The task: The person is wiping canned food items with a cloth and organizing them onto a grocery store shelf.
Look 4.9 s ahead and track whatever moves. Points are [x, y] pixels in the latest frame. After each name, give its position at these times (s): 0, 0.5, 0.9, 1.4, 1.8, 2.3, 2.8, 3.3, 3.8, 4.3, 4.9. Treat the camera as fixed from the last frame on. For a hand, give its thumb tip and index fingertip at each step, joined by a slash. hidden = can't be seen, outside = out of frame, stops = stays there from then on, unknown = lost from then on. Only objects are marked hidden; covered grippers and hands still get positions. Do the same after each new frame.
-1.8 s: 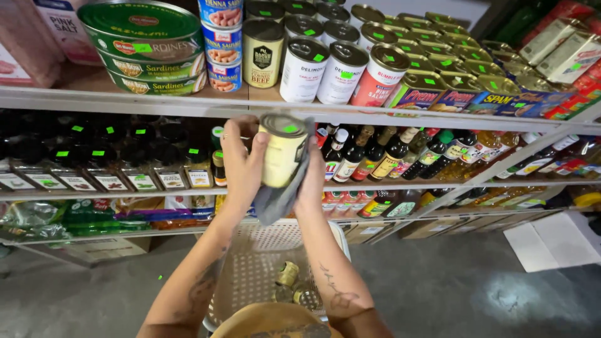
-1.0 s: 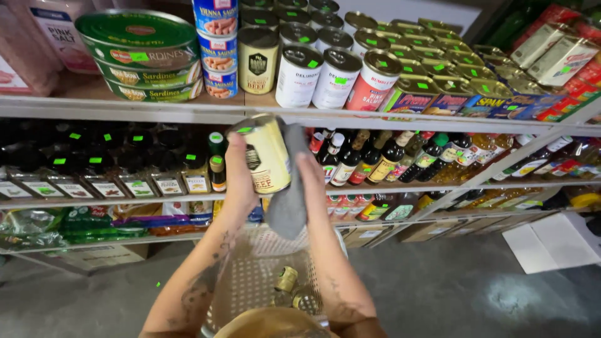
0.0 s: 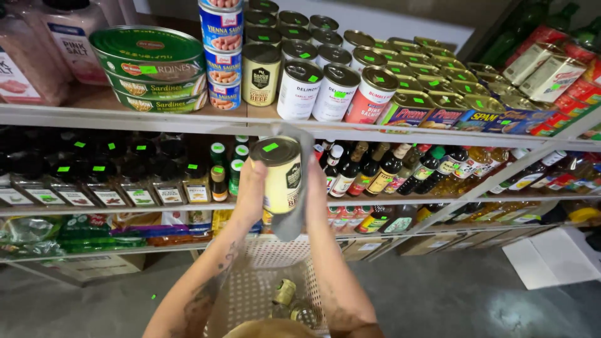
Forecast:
gray cleaning cloth: [293, 211] [297, 168] [310, 170] [292, 153] [281, 142] [281, 134] [279, 132] hidden hidden hidden [339, 76]
cream-labeled corned beef can: [280, 175] [275, 159] [286, 119] [268, 80] [260, 94] [261, 90] [262, 89] [262, 87] [260, 86] [260, 84] [255, 84]
left hand: [262, 158]/[277, 149] [277, 151]/[266, 132] [289, 160]/[275, 80] [260, 107]/[245, 62] [258, 111]/[240, 78] [255, 112]/[238, 95] [258, 111]/[239, 96] [258, 111]/[241, 96] [257, 109]/[241, 99] [258, 106]/[242, 98] [259, 105]/[249, 67]
right hand: [308, 155]/[302, 146] [302, 156]/[316, 143] [271, 156]/[303, 119] [266, 111]/[293, 81] [262, 116]/[284, 98] [266, 106]/[282, 98] [266, 103]/[282, 94] [266, 104]/[282, 97] [265, 101]/[282, 90] [267, 103]/[281, 95] [284, 53]/[266, 52]

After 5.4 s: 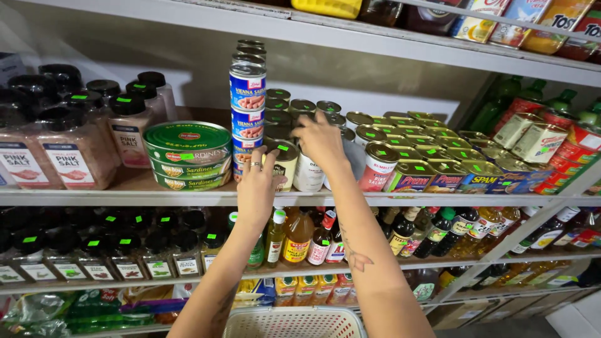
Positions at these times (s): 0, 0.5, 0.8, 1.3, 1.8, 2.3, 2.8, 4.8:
gray cleaning cloth: [353, 158] [374, 199] [353, 203] [321, 208] [352, 149] [341, 123] hidden hidden
left hand: [285, 181]/[276, 153] [278, 176]/[258, 169] [281, 177]/[258, 156] [282, 179]/[264, 151] [301, 137]/[289, 122] [290, 129]/[280, 111] [290, 128]/[285, 126] [288, 188]/[287, 181]
right hand: [303, 139]/[297, 138] [313, 162]/[310, 156] [306, 175]/[313, 142] [313, 165]/[313, 163] [314, 123]/[308, 123] [293, 114]/[296, 108] [291, 92]/[292, 95] unknown

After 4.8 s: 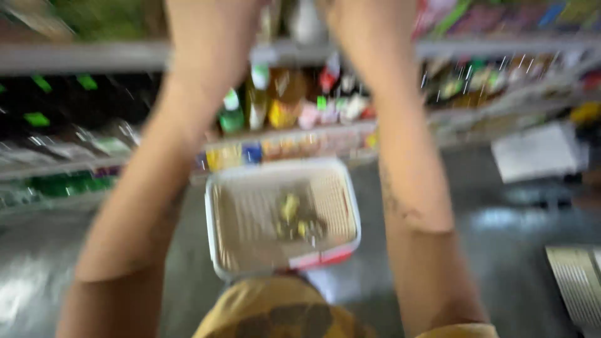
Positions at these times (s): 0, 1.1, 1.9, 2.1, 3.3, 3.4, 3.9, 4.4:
gray cleaning cloth: hidden [312, 212] [294, 197] [295, 202] [234, 130] [227, 125] [305, 141] [273, 77]
cream-labeled corned beef can: [288, 205] [288, 205] [285, 186] [283, 188] [217, 122] [205, 105] [240, 110] [245, 107]
left hand: [262, 9]/outside [297, 206]/[294, 204] [280, 196]/[279, 192] [290, 192]/[281, 184] [240, 154]/[198, 81] [239, 145]/[192, 69] [260, 147]/[215, 68] [247, 105]/[219, 71]

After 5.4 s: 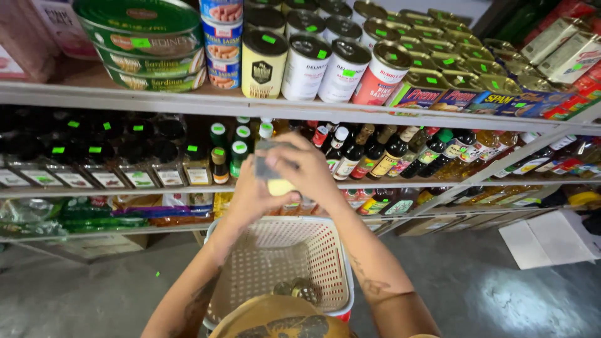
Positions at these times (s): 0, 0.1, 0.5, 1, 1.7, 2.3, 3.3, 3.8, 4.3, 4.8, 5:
gray cleaning cloth: [269, 161] [298, 164] [295, 161] [297, 143] [315, 160] [345, 121] [304, 17] outside outside outside outside
cream-labeled corned beef can: [279, 178] [285, 174] [273, 159] [285, 162] [276, 150] [283, 101] outside outside outside outside outside
left hand: [300, 198]/[273, 157] [300, 199]/[276, 154] [268, 147]/[247, 132] [301, 184]/[276, 137] [255, 149]/[256, 126] [288, 117]/[247, 73] outside outside outside outside outside
right hand: [269, 158]/[267, 152] [294, 134]/[293, 134] [300, 138]/[296, 121] [302, 130]/[303, 119] [327, 155]/[325, 147] [346, 124]/[336, 97] outside outside outside outside outside

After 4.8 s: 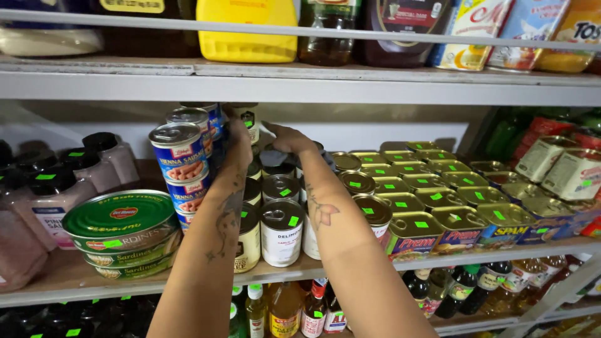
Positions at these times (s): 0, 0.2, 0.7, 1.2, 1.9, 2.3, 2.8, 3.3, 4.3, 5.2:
gray cleaning cloth: [276, 156] [288, 158] [282, 155] [306, 228] outside outside outside outside [326, 313] outside
left hand: [225, 147]/[220, 124] [228, 153]/[218, 129] [256, 137]/[234, 144] [290, 203]/[290, 171] outside outside outside outside outside/[252, 308] [245, 324]/[251, 301]
right hand: [264, 148]/[266, 126] [273, 145]/[265, 117] [262, 141]/[260, 117] [296, 193]/[298, 179] outside outside outside [272, 331]/[291, 304] [299, 311]/[318, 288] outside/[262, 308]

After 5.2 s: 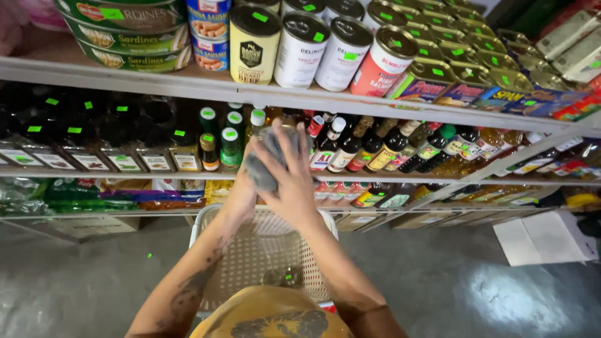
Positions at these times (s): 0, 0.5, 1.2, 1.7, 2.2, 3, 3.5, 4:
gray cleaning cloth: [270, 158] [300, 160] [300, 158] [268, 162] [258, 174] [250, 165] [274, 188] [278, 168]
cream-labeled corned beef can: [266, 164] [267, 172] [275, 174] [267, 180] [255, 167] [245, 162] [239, 158] [238, 138]
left hand: [261, 143]/[261, 133] [245, 147]/[261, 144] [294, 198]/[266, 147] [289, 194]/[266, 151] [239, 144]/[261, 142] [232, 144]/[255, 140] [224, 159]/[215, 129] [250, 138]/[212, 88]
right hand: [268, 168]/[278, 131] [283, 161]/[298, 135] [297, 157]/[306, 141] [281, 175]/[273, 159] [241, 196]/[250, 158] [234, 199]/[235, 159] [283, 173]/[271, 167] [291, 169]/[291, 137]

